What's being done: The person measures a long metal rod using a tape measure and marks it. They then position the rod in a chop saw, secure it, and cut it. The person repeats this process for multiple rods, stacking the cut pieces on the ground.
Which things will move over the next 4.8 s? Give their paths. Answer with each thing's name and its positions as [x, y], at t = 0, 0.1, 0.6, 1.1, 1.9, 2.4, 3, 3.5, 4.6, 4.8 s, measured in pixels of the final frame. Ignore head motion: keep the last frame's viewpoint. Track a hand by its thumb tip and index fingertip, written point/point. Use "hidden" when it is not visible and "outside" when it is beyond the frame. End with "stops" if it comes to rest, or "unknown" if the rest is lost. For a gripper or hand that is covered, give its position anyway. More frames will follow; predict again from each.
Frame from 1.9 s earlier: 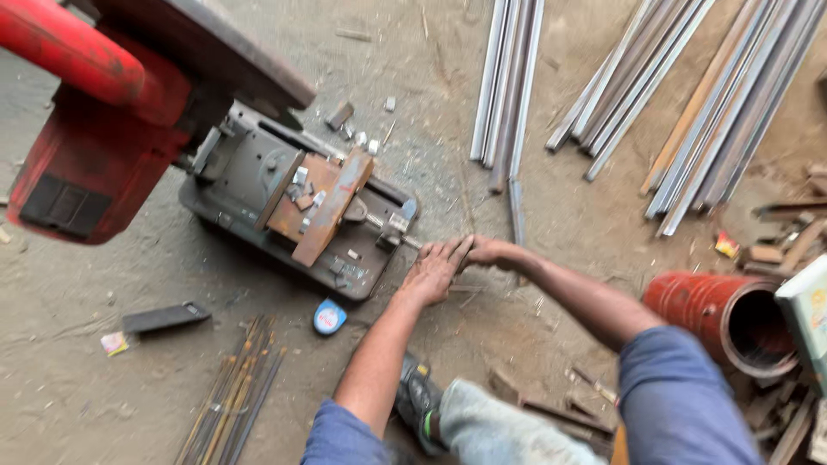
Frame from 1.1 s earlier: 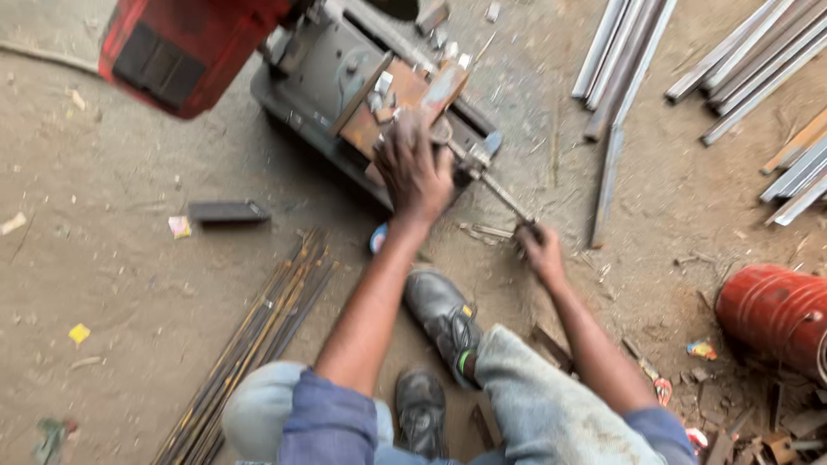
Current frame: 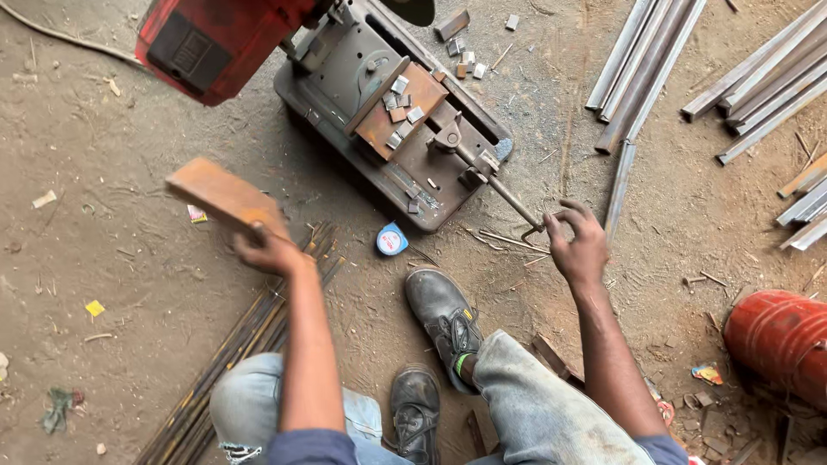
rusty mitre-cut steel tube: [222, 198] [217, 202] [220, 252] stops
rusty rectangular steel tube: [399, 111] [399, 111] [405, 110] [421, 97] [340, 153] [296, 172] [294, 188] stops
dark grey steel tube piece: [251, 199] [251, 199] [251, 199] [251, 199] [251, 199] [251, 199] [251, 199] [235, 205] [355, 178] [405, 142]
chop saw vise screw with crank handle: [507, 196] [509, 191] [486, 170] [489, 174] [494, 168] [496, 167] [501, 167] [505, 164] [493, 198] [493, 197]
left hand: [262, 216]/[240, 223] [268, 200]/[228, 216] [391, 143]/[393, 146] [400, 126]/[399, 127] [319, 195]/[318, 189] [332, 200]/[294, 189] [418, 207]/[422, 184] [285, 200]/[253, 183] [369, 203]/[336, 178] [409, 169]/[380, 150]
right hand: [546, 220]/[554, 221] [536, 210]/[542, 202] [502, 189]/[515, 199] [498, 194]/[519, 197] [498, 188]/[521, 191] [505, 187]/[525, 195] [510, 188]/[528, 196] [517, 191]/[532, 197] [495, 213]/[517, 217] [496, 215]/[517, 217]

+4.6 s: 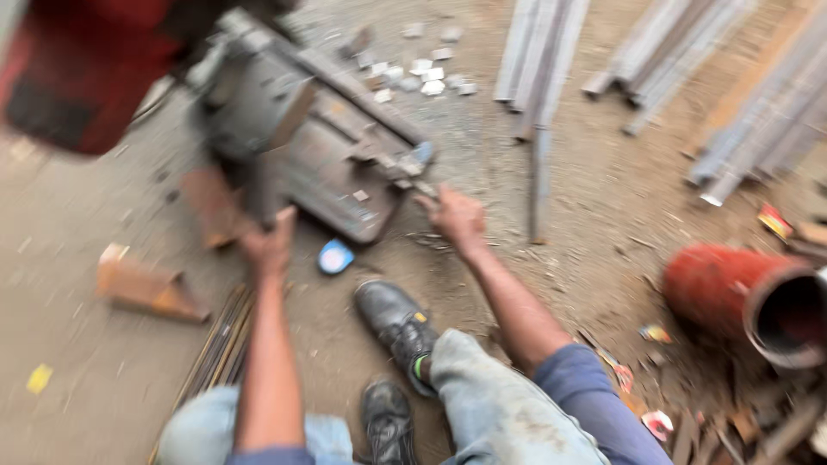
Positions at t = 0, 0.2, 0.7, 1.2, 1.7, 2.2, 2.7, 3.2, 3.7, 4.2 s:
dark grey steel tube piece: [264, 191] [303, 144] [306, 123] [306, 118] [309, 114] [306, 122] [306, 122] [316, 120] stops
left hand: [287, 214]/[249, 195] [318, 172]/[282, 158] [314, 150]/[280, 141] [355, 162]/[341, 160] [335, 151]/[327, 154] [400, 178]/[398, 166] [400, 182]/[377, 159] [336, 182]/[306, 144] stops
right hand: [418, 199]/[442, 199] [419, 201]/[442, 199] [422, 203]/[447, 199] [463, 177]/[462, 172] [464, 222]/[457, 227] [439, 212]/[437, 219] [434, 213]/[436, 222] [446, 232]/[443, 230] [444, 237]/[441, 230] [423, 231]/[437, 188]

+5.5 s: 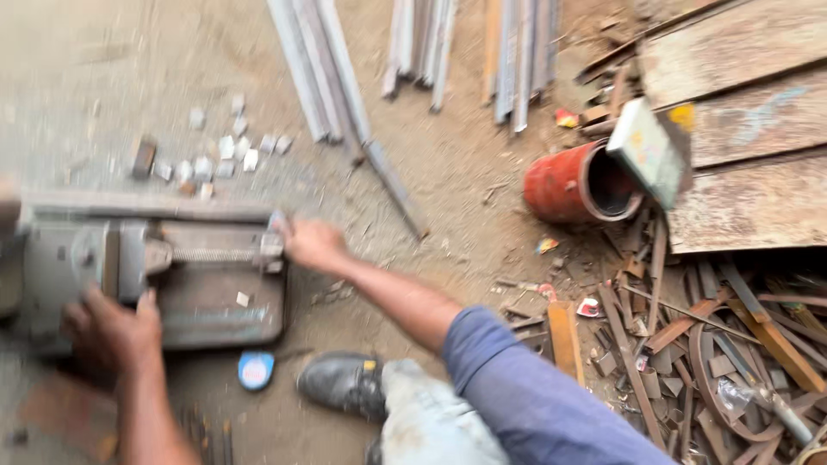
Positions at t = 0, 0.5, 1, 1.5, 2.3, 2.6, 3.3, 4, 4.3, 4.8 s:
left hand: [153, 300]/[96, 300] [112, 305]/[110, 320] [120, 305]/[123, 315] [109, 305]/[114, 310] [203, 379]/[176, 386] [303, 446]/[279, 440] outside outside outside outside
right hand: [277, 222]/[296, 237] [265, 220]/[293, 236] [268, 218]/[304, 238] [264, 221]/[294, 228] [224, 203]/[260, 194] [243, 201]/[261, 197] [225, 324]/[229, 314] [294, 342]/[294, 328] [265, 348]/[272, 337] [305, 324]/[303, 315]

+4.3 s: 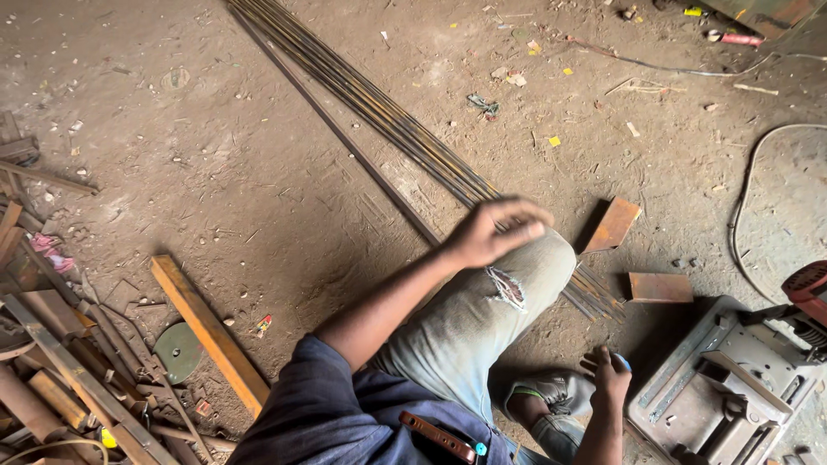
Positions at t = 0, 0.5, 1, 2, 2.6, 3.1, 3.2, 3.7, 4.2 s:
bundle of long rusty metal rods: [394, 129] [394, 129] [394, 129] [376, 204] [379, 203] [385, 209] [384, 206] [385, 209] [390, 199]
wire tie: [549, 247] [549, 247] [549, 247] [538, 246] [570, 263] [566, 273] [569, 271] [565, 284] [544, 276]
left hand: [540, 231]/[547, 224] [526, 171]/[530, 169] [505, 209]/[506, 206] [468, 275]/[488, 242] [466, 276]/[484, 248] [462, 275]/[482, 250] [465, 270]/[485, 246] [459, 278]/[480, 257] [482, 276]/[513, 233]
right hand: [602, 338]/[592, 341] [580, 364]/[574, 363] [557, 356]/[546, 354] [492, 278]/[512, 242] [504, 279]/[518, 245] [519, 294]/[523, 254] [523, 292]/[538, 257] [528, 303]/[547, 270] [537, 296]/[561, 258]

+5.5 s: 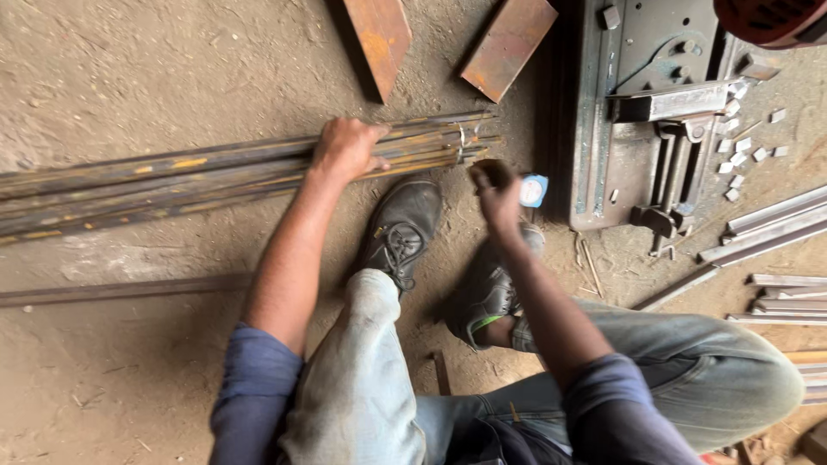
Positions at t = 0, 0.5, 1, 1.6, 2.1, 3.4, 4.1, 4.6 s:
bundle of long rusty metal rods: [239, 174] [242, 165] [249, 156] [243, 169] [257, 163] [268, 132] [281, 131] [290, 150]
wire tie: [463, 141] [470, 134] [479, 124] [482, 137] [525, 99] hidden hidden hidden
left hand: [388, 169]/[386, 133] [395, 187]/[389, 114] [387, 180]/[386, 114] [391, 177]/[390, 125] [394, 183]/[389, 119] [403, 155]/[366, 105] [401, 141]/[360, 87] [391, 148]/[356, 104]
right hand: [473, 171]/[474, 167] [459, 156]/[454, 159] [510, 139]/[514, 135] [477, 156]/[481, 96] [529, 119]/[525, 111] [466, 163]/[471, 114] [487, 109]/[505, 55] [466, 156]/[464, 120]

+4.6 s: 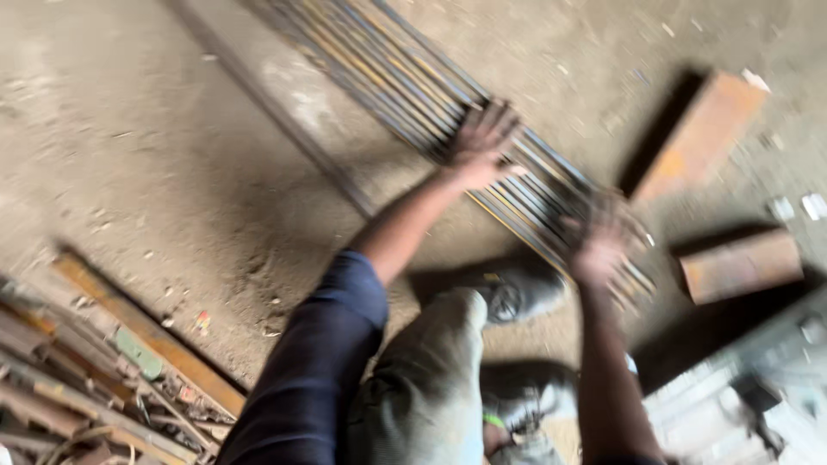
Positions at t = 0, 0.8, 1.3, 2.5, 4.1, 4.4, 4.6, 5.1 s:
bundle of long rusty metal rods: [439, 114] [440, 99] [423, 91] [429, 82] outside stops
single long metal rod: hidden hidden [495, 83] [524, 158] outside stops
left hand: [523, 170]/[519, 120] [506, 175]/[489, 114] [520, 171]/[511, 112] [514, 180]/[481, 148] unknown
right hand: [573, 217]/[597, 189] [583, 171]/[593, 143] [628, 174]/[623, 174] [660, 277]/[670, 283] outside outside outside outside

